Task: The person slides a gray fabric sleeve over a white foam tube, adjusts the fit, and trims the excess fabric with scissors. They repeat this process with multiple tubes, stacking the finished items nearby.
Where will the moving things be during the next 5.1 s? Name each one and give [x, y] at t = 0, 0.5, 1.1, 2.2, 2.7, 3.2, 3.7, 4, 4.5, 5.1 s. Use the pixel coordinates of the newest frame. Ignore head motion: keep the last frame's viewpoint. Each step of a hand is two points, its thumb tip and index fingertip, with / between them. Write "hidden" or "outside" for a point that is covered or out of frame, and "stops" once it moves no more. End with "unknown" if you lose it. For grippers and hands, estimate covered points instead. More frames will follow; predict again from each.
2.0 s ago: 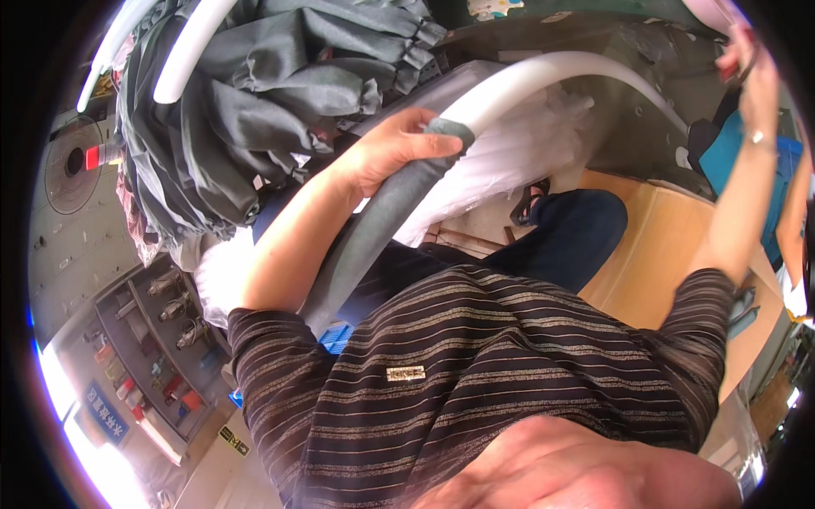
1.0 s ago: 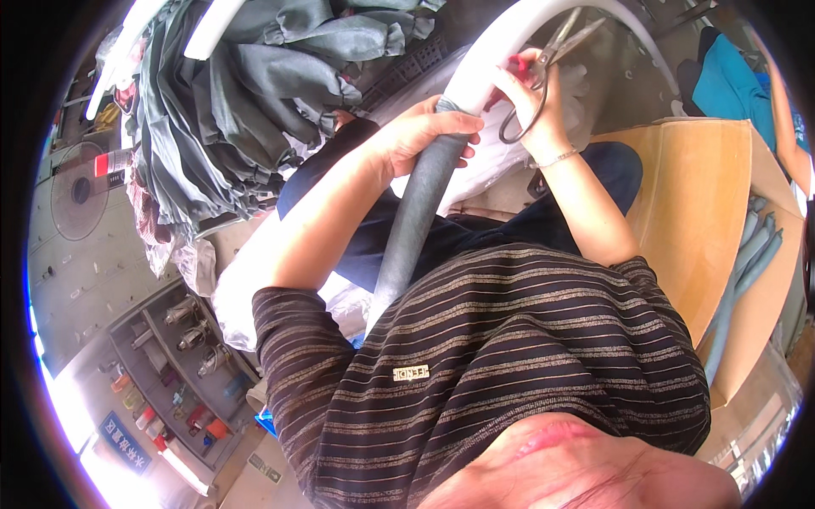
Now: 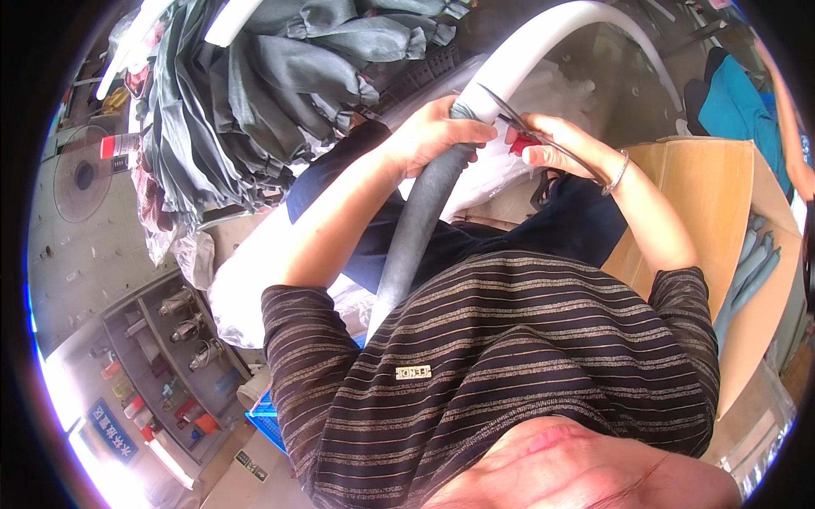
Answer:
foam tube in gray fabric sleeve: [413, 235] [410, 236] [396, 238] [417, 215] [395, 211] [374, 205] [379, 220] [327, 223] [383, 221] [430, 219]
long white foam tube: [573, 15] [559, 19] [542, 17] [550, 23] [531, 45] [513, 35] [537, 52] [549, 104] [592, 82] [592, 82]
red-handled scissors: [528, 132] [519, 126] [512, 133] [532, 138] outside outside outside stops
left hand: [495, 133]/[486, 122] [493, 133]/[487, 120] [479, 142]/[492, 53] [484, 162]/[502, 70] [425, 143]/[460, 82] [380, 143]/[407, 87] [400, 146]/[431, 80] [265, 71]/[332, 52] [315, 52]/[386, 49] [453, 95]/[445, 65]
right hand: [519, 158]/[514, 143] [509, 152]/[527, 144] [508, 171]/[516, 160] [539, 192]/[520, 169] outside outside [488, 94]/[462, 46] [476, 166]/[467, 141] [391, 83]/[398, 60] [440, 40]/[456, 41]

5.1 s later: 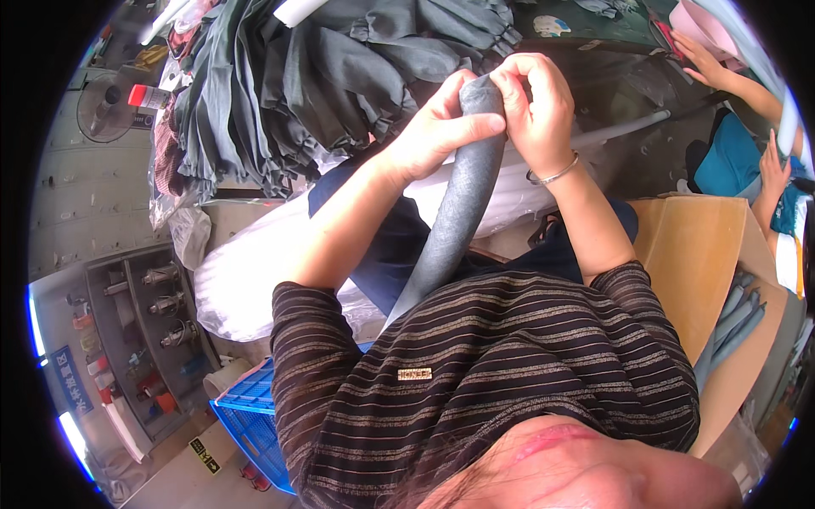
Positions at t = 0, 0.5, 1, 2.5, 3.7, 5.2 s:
left hand: [495, 123]/[490, 96] [521, 146]/[496, 117] [527, 134]/[499, 107] [498, 152]/[501, 109] [531, 151]/[538, 162] [549, 182]/[541, 161]
right hand: [493, 73]/[506, 77] [513, 79]/[518, 71] [535, 70]/[544, 71] [515, 139]/[527, 136] [535, 127]/[542, 134] [529, 115]/[536, 122]

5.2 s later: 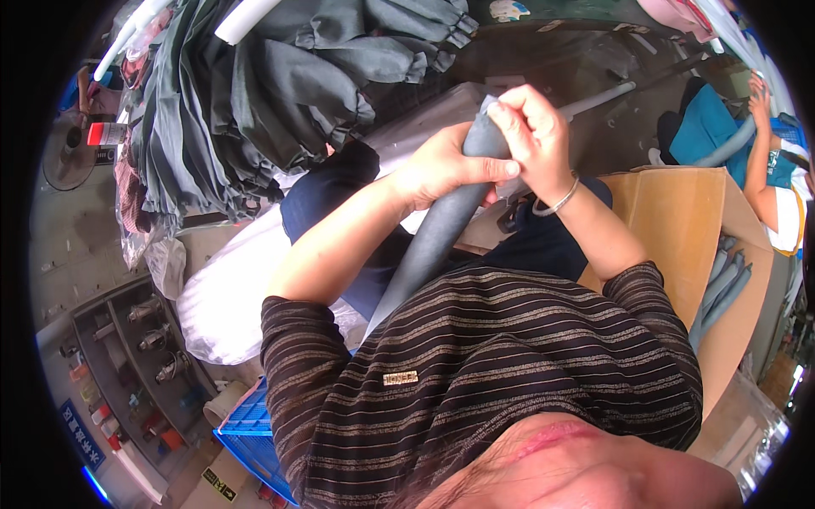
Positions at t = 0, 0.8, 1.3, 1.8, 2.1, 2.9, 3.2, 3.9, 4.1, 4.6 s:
foam tube in gray fabric sleeve: [427, 252] [419, 261] [423, 244] [454, 209] [513, 128] [581, 96] [587, 74] [491, 141] [471, 139] [421, 144]
left hand: [518, 178]/[507, 155] [494, 179]/[489, 148] [500, 178]/[496, 145] [488, 212]/[491, 178] [372, 267]/[368, 228] [455, 211]/[437, 177] [454, 204]/[431, 166] [326, 302]/[318, 271] [291, 301]/[277, 282] [261, 317]/[243, 292]
right hand: [491, 108]/[499, 114] [469, 132]/[481, 128] [505, 74]/[498, 82] [506, 152]/[481, 136] [639, 72]/[634, 50] [449, 159]/[447, 155] [443, 134]/[446, 130] [595, 55]/[596, 53] [597, 62]/[599, 57] [570, 88]/[579, 65]

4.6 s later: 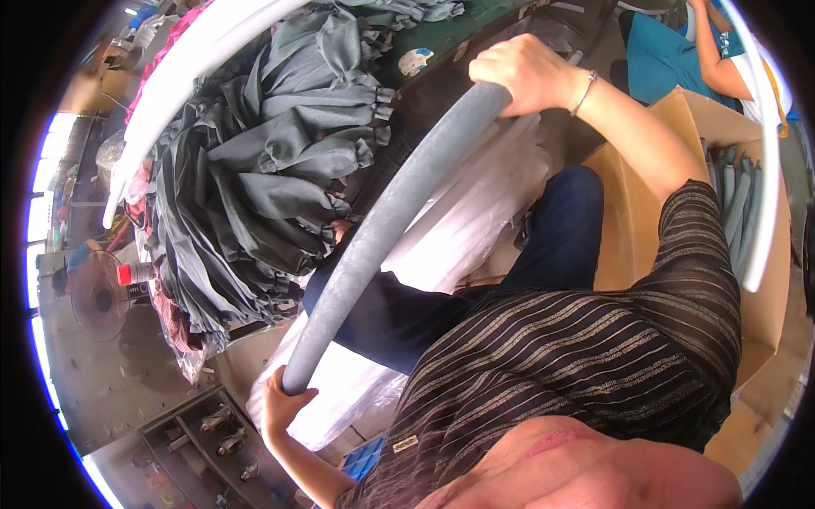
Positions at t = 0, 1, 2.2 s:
foam tube in gray fabric sleeve: [388, 216] [415, 312] [440, 253]
left hand: [317, 396]/[297, 379] [450, 240]/[432, 190] [429, 267]/[471, 249]
right hand: [489, 106]/[483, 82] [425, 157]/[433, 153] [475, 95]/[455, 133]

